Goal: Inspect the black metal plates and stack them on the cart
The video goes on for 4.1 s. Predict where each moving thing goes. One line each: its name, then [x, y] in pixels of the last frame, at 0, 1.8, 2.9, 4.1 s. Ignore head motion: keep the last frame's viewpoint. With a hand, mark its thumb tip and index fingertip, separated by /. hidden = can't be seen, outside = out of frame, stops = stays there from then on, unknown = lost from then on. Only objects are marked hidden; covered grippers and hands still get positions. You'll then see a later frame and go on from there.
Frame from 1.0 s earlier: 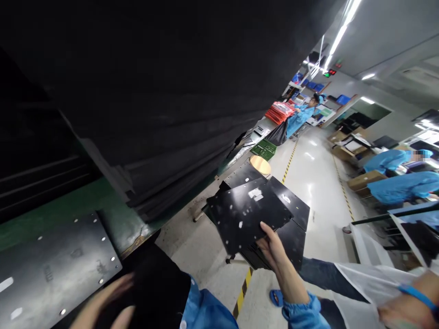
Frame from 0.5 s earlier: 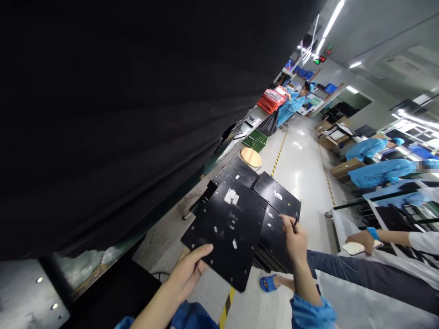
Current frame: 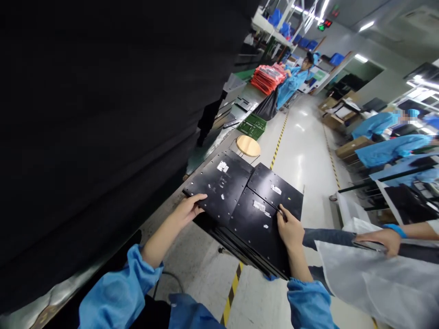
black metal plate with white label: [219, 185] hidden [181, 189] [181, 189]
thin metal hand tool: [282, 213] [98, 289] [40, 318] outside
left hand: [208, 196]/[207, 193] outside outside outside
right hand: [279, 212]/[281, 206] [86, 314]/[90, 300] outside outside

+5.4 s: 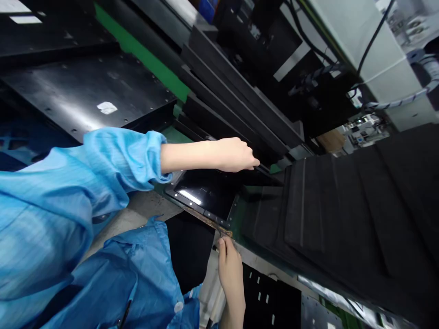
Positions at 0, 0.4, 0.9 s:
thin metal hand tool: [219, 231] [211, 216] [204, 209]
right hand: [222, 239]/[216, 247] [204, 215]/[210, 217] [206, 203]/[210, 195]

